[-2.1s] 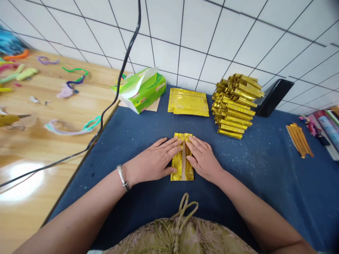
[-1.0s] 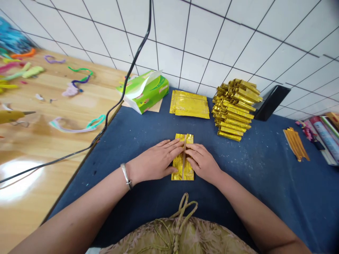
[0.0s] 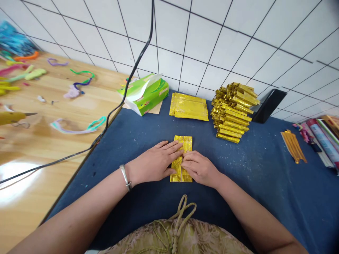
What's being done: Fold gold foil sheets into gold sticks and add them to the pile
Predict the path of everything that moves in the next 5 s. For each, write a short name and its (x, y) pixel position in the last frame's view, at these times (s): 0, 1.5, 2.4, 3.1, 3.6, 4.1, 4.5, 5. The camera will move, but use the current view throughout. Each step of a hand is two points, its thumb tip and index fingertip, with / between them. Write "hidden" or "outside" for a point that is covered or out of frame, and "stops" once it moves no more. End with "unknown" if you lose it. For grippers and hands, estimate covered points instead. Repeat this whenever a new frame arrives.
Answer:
left hand: (175, 171)/(185, 153) (179, 167)/(187, 154) (182, 173)/(186, 155) (182, 174)/(186, 155) (181, 173)/(186, 155) (168, 211)/(179, 186) (190, 191)/(195, 166) (186, 213)/(194, 182)
right hand: (187, 168)/(181, 167) (186, 175)/(183, 175) (191, 161)/(186, 161) (192, 151)/(187, 142) (177, 134)/(178, 134) stops

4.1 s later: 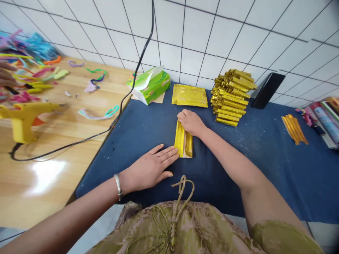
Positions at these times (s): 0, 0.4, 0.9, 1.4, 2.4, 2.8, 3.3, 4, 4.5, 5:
left hand: (173, 173)/(181, 156) (191, 160)/(195, 142) (187, 177)/(195, 155) (186, 178)/(193, 156) (183, 177)/(193, 154) (183, 148)/(192, 142) (189, 160)/(198, 145) (190, 162)/(198, 144) (180, 139)/(184, 138) (179, 140)/(184, 134)
right hand: (179, 119)/(181, 119) (180, 119)/(181, 118) (180, 118)/(181, 119) (176, 119)/(176, 117) (169, 122)/(165, 113) (169, 121)/(164, 112) (169, 121)/(164, 112) (192, 127)/(184, 125) (190, 135)/(185, 129) (188, 141)/(183, 132)

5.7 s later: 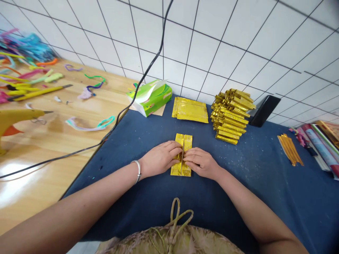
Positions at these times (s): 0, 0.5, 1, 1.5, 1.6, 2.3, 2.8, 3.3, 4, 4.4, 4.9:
left hand: (179, 160)/(183, 154) (180, 160)/(185, 153) (180, 161)/(186, 152) (180, 161)/(187, 154) (180, 161)/(187, 155) (180, 161)/(183, 155) (178, 161)/(183, 157) (178, 163)/(182, 158) (176, 165)/(184, 162) stops
right hand: (188, 164)/(183, 162) (190, 165)/(186, 164) (193, 156)/(189, 155) (190, 160)/(188, 154) (190, 160)/(187, 155) (187, 161)/(184, 159) (187, 161)/(184, 158) (187, 161)/(184, 157) (187, 161)/(183, 157) (188, 158)/(184, 153) (188, 155)/(182, 146)

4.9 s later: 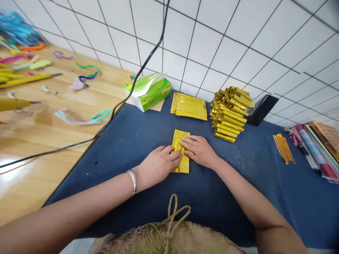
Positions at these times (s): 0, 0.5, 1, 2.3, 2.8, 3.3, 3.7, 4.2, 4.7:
left hand: (176, 163)/(182, 159) (176, 164)/(182, 160) (177, 165)/(182, 157) (171, 167)/(181, 160) (172, 169)/(184, 153) (172, 169)/(183, 138) (172, 169)/(184, 144) (172, 169)/(184, 150) (171, 169)/(183, 151)
right hand: (186, 152)/(180, 142) (183, 145)/(176, 134) (184, 145)/(176, 134) (184, 172)/(182, 149) (185, 174)/(183, 139) unknown

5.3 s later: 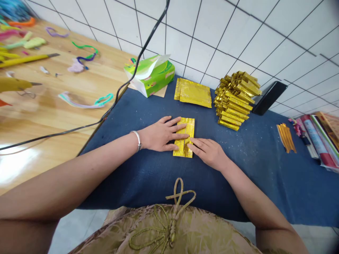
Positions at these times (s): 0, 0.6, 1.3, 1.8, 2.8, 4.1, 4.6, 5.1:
left hand: (177, 149)/(188, 136) (177, 148)/(188, 136) (175, 159)/(182, 150) (177, 152)/(180, 148) (178, 146)/(177, 144) (178, 147)/(183, 148) (179, 155)/(183, 152) (178, 157)/(183, 152)
right hand: (198, 150)/(187, 146) (194, 153)/(187, 151) (195, 153)/(189, 151) (195, 150)/(190, 149) (194, 146)/(193, 148) (192, 147)/(195, 145) (193, 147)/(195, 147) (193, 156)/(185, 151)

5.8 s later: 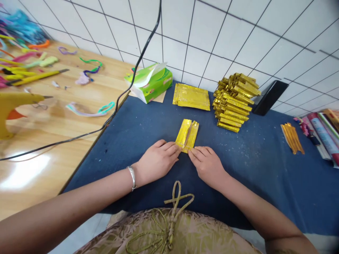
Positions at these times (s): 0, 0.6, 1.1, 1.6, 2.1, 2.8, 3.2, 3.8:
partly folded gold foil sheet: (187, 136) (192, 146) (181, 151) (181, 150) (181, 151) (177, 142) (177, 143) (176, 139)
left hand: (178, 158)/(182, 151) (177, 155)/(181, 146) (174, 133)/(183, 134) (172, 142)/(182, 138) (167, 143)/(179, 140) (169, 137)/(176, 133) (164, 139)/(176, 136) (165, 139)/(174, 131)
right hand: (193, 162)/(187, 154) (189, 170)/(179, 165) (194, 161)/(190, 158) (184, 154)/(180, 138) (187, 148)/(179, 138) (186, 145)/(179, 133) (194, 153)/(185, 140) (190, 145)/(179, 140)

